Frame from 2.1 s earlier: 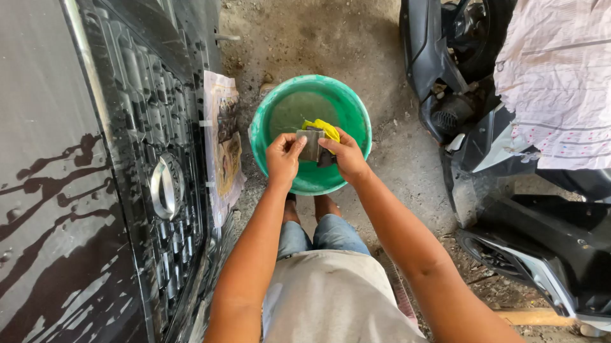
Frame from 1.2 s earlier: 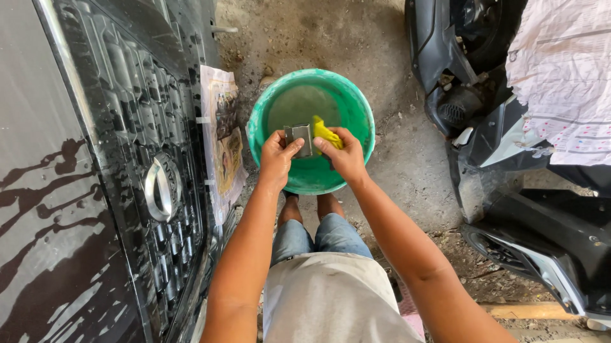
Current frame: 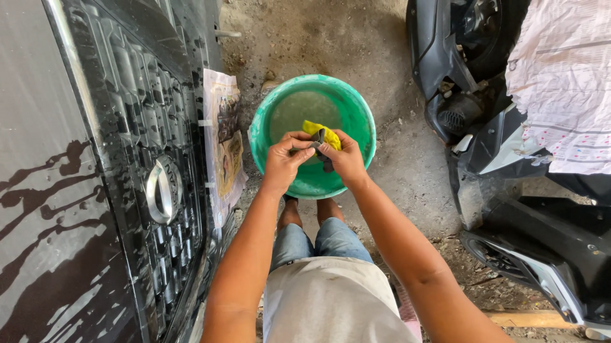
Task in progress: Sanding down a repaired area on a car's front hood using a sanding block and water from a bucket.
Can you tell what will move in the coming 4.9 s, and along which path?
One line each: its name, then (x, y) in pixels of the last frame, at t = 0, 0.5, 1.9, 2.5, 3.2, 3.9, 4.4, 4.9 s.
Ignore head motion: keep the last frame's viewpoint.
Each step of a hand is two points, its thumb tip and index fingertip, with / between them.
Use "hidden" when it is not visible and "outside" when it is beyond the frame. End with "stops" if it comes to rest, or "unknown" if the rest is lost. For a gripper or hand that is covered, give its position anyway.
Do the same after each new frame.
small grey sandpaper-wrapped sanding block: (312, 143) (315, 142) (320, 139) (321, 139) (323, 138) (322, 149) (293, 145) (273, 143)
yellow and grey rag: (326, 141) (327, 147) (328, 145) (330, 146) (335, 147) (333, 129) (309, 107) (298, 149)
left hand: (312, 151)/(312, 147) (321, 156)/(316, 145) (317, 155)/(317, 151) (319, 150)/(316, 146) (323, 156)/(322, 141) (322, 147)/(325, 144) (286, 150)/(287, 150) (270, 150)/(270, 151)
right hand: (320, 144)/(319, 136) (329, 133)/(319, 132) (325, 136)/(319, 133) (324, 143)/(320, 134) (329, 130)/(327, 131) (327, 128)/(332, 125) (312, 128)/(303, 110) (309, 153)/(302, 142)

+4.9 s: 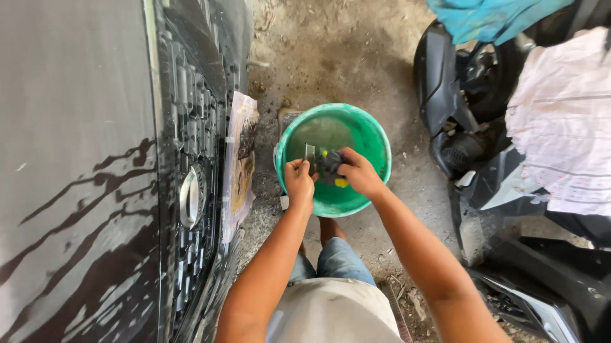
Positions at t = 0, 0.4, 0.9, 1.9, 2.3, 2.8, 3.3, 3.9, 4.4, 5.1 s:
small grey sandpaper-wrapped sanding block: (309, 156) (266, 189) (120, 295) outside outside outside outside outside outside outside
yellow and grey rag: (331, 167) (281, 179) (34, 290) outside outside outside outside outside outside outside
left hand: (305, 162)/(304, 162) (271, 183)/(267, 186) (130, 303)/(132, 304) outside outside outside outside outside outside outside
right hand: (341, 172)/(336, 161) (282, 171)/(281, 161) (12, 312)/(18, 248) (20, 327)/outside outside unknown

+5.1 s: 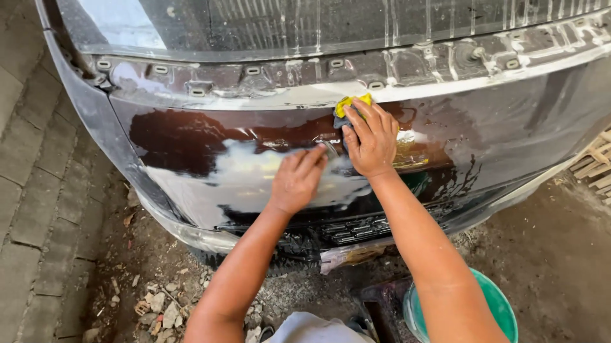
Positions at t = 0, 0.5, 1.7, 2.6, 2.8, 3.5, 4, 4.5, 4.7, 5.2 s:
small grey sandpaper-wrapped sanding block: (327, 152) (344, 171) (337, 165) (308, 160) (283, 153) (294, 146) (334, 158) (310, 151) (334, 163) (312, 159)
yellow and grey rag: (351, 111) (348, 120) (356, 129) stops
left hand: (325, 176)/(329, 162) (331, 183)/(335, 171) (331, 176)/(332, 168) (309, 174)/(307, 162) (288, 165)/(285, 156) (304, 163)/(304, 152) (328, 165)/(326, 159) (314, 170)/(313, 159) (326, 173)/(326, 164) (311, 175)/(311, 163)
right hand: (344, 126)/(347, 108) (339, 136)/(337, 119) (349, 132)/(346, 122) (347, 131)/(344, 120) (347, 131)/(345, 120) (347, 131)/(343, 122) (347, 132)/(344, 121) (349, 133)/(345, 123) (347, 132)/(342, 121) (352, 127)/(349, 118)

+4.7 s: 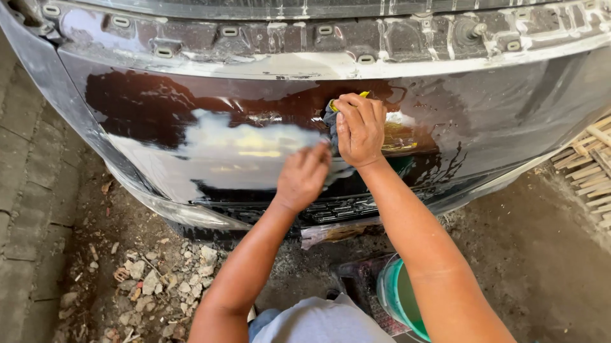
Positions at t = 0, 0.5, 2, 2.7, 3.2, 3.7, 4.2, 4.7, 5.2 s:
small grey sandpaper-wrapped sanding block: (325, 147) (302, 141) (244, 133) (303, 140) (265, 131) (206, 124) (257, 145) (215, 121) (271, 158)
yellow and grey rag: (341, 113) (345, 111) (344, 114) (341, 115) (280, 115) (282, 110) stops
left hand: (316, 157)/(317, 147) (301, 158)/(301, 146) (252, 146)/(247, 136) (304, 157)/(304, 145) (259, 146)/(257, 136) (221, 137)/(219, 129) (248, 151)/(244, 141) (233, 137)/(229, 133) (258, 170)/(258, 162)
right hand: (340, 114)/(336, 101) (345, 109)/(343, 98) (341, 113)/(343, 100) (339, 114)/(341, 101) (275, 117)/(276, 106) (279, 110)/(279, 98) stops

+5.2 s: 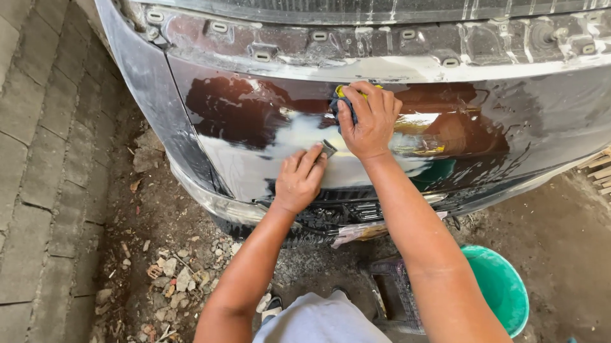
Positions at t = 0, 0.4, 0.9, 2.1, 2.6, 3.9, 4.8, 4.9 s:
small grey sandpaper-wrapped sanding block: (326, 150) (327, 149) (296, 144) (324, 146) (287, 137) (270, 120) (311, 121) (324, 125)
yellow and grey rag: (346, 100) (344, 100) (345, 102) (342, 106) (343, 107) (348, 125) (356, 123) (357, 123)
left hand: (311, 161)/(312, 152) (314, 162)/(314, 154) (299, 156)/(298, 150) (321, 158)/(319, 152) (294, 148)/(291, 141) (278, 129)/(270, 124) (317, 138)/(315, 128) (327, 144)/(327, 132)
right hand: (341, 101)/(344, 89) (340, 101)/(343, 89) (340, 103)/(344, 91) (337, 106)/(340, 94) (338, 106)/(341, 95) (336, 125)/(345, 123) (349, 126)/(354, 117) (350, 126)/(355, 118)

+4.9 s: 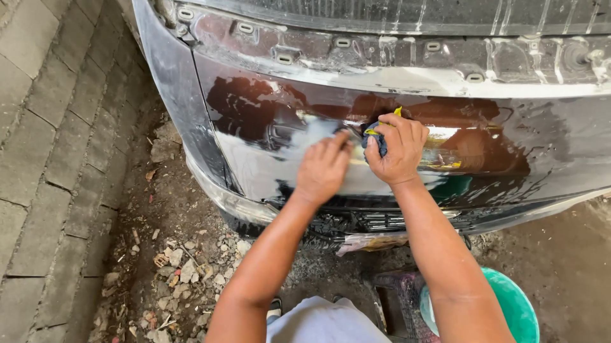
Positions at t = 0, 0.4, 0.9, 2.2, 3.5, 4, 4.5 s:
small grey sandpaper-wrapped sanding block: (344, 135) (337, 129) (292, 131) (288, 150) (287, 147) (288, 141) (331, 141)
left hand: (346, 154)/(346, 143) (336, 146)/(338, 133) (298, 141)/(292, 134) (294, 158)/(291, 152) (294, 155)/(288, 151) (304, 152)/(299, 146) (337, 151)/(333, 150)

